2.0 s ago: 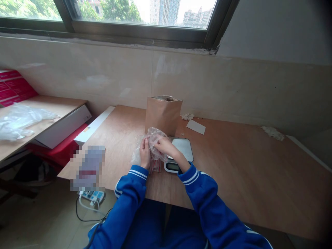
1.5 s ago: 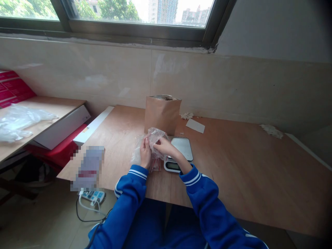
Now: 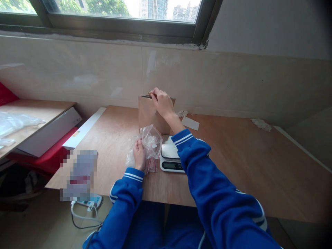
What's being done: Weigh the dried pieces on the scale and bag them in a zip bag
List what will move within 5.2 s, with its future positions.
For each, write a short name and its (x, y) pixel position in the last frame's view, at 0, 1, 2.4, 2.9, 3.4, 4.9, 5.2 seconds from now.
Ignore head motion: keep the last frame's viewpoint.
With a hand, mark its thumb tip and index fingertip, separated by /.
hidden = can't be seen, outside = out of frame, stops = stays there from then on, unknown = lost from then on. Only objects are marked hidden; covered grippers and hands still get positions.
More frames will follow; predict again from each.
brown paper pouch: (154, 115) (156, 115) (156, 115) (156, 115) (156, 115) (160, 117) (159, 118)
clear zip bag: (150, 140) (151, 142) (148, 154) (152, 158) stops
left hand: (140, 140)/(144, 138) (141, 140)/(145, 140) (149, 150)/(149, 142) (149, 151)/(150, 143) (149, 151)/(150, 144) (158, 99)/(155, 94) (156, 104)/(152, 100)
right hand: (153, 94)/(151, 95) (158, 124)/(159, 124) (185, 162)/(178, 164) (204, 153)/(192, 153) (211, 150)/(199, 154) stops

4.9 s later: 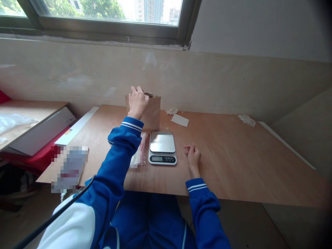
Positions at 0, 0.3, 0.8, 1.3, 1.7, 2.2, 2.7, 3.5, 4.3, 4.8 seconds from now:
brown paper pouch: (147, 113) (146, 114) (147, 115) (147, 115) (146, 112) (146, 112) (146, 112) (146, 117) (146, 120) (147, 120)
bunch of dark dried pieces: hidden hidden hidden hidden hidden (168, 128) (161, 138) stops
left hand: (144, 96)/(142, 92) (143, 101)/(139, 98) (145, 103)/(135, 95) (139, 100)/(139, 96) (141, 88)/(143, 84) (164, 123)/(164, 120) (157, 132)/(158, 129) (143, 103)/(143, 108) (147, 117)/(147, 115) (146, 118)/(151, 114)

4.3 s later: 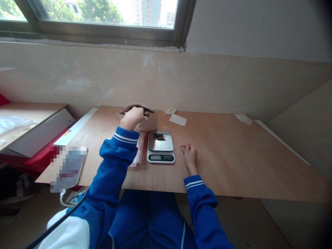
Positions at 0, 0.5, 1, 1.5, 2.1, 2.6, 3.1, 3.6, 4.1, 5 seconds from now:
brown paper pouch: (144, 120) (145, 119) (145, 119) (142, 111) stops
clear zip bag: (139, 151) (139, 151) (139, 151) (139, 151) (139, 151) (139, 151) (139, 151) (139, 151) (139, 151) (135, 142)
bunch of tan dried slices: hidden hidden (145, 109) (145, 102) (161, 137) (153, 139) (161, 142) stops
left hand: (145, 116)/(145, 114) (144, 117)/(149, 114) (147, 111)/(146, 112) (149, 105)/(148, 99) (160, 134)/(158, 134) (158, 140)/(153, 136) (157, 142)/(152, 142) (135, 132)/(136, 133) (132, 142)/(133, 143) (131, 147)/(132, 143)
right hand: (189, 141)/(181, 148) (188, 141)/(180, 147) (188, 141)/(180, 148) (190, 141)/(182, 147) (164, 140)/(164, 136) (180, 136)/(183, 138) (169, 137)/(170, 137) (185, 137)/(179, 139) stops

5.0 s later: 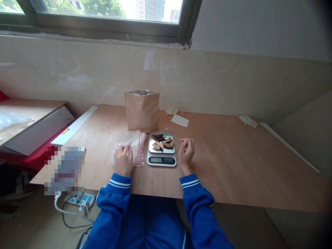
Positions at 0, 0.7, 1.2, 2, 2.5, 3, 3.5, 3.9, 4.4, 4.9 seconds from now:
clear zip bag: (133, 148) (142, 140) (141, 138) (139, 140) (141, 143) (140, 142) (138, 143) (136, 142) stops
bunch of dark dried pieces: (159, 138) (159, 138) (159, 138) (159, 138) (159, 138) (159, 138) (159, 138) (159, 137) (160, 137) (150, 138)
bunch of tan dried slices: (162, 145) (162, 145) (163, 145) (156, 136) (143, 147) (142, 147) (145, 147) (144, 145) (142, 142) (141, 142)
left hand: (130, 148)/(132, 143) (132, 136)/(134, 131) (134, 138)/(136, 134) (137, 140)/(139, 135) (133, 141)/(135, 136) (130, 141)/(132, 134) (131, 140)/(132, 134) (132, 141)/(133, 134) (128, 141)/(130, 135) (129, 140)/(131, 135)
right hand: (185, 141)/(180, 143) (161, 148)/(162, 143) (167, 148)/(167, 139) (159, 132)/(163, 128) (162, 142)/(160, 141) (158, 149)/(156, 145) (151, 142)/(150, 141) (150, 136)/(151, 133) (160, 140)/(159, 135) (146, 138)/(147, 133)

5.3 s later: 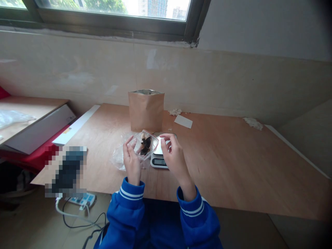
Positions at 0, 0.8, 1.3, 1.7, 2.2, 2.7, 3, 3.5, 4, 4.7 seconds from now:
clear zip bag: (146, 145) (158, 148) (163, 162) (165, 164) (166, 166) (169, 168) stops
bunch of dark dried pieces: (146, 143) (160, 150) (160, 164) (166, 166) (166, 167) (169, 168) (168, 166) (169, 167) (168, 167) (168, 170)
bunch of tan dried slices: (144, 147) (163, 153) (163, 168) (162, 171) (162, 172) (165, 174) (167, 173) stops
left hand: (129, 142)/(132, 137) (145, 150)/(146, 143) (150, 149)/(154, 153) (154, 150)/(154, 154) (150, 153)/(154, 155) (153, 156)/(153, 158) (152, 156)/(153, 156) (151, 157)/(152, 158) (152, 156)/(152, 155) (155, 159)/(154, 157)
right hand: (162, 140)/(159, 138) (170, 149)/(162, 147) (176, 153)/(171, 154) (180, 153)/(181, 158) (184, 158)/(177, 157) (189, 158)/(185, 161) (189, 159)/(185, 160) (190, 159)/(187, 160) (190, 161)/(189, 162) (188, 160)/(185, 160)

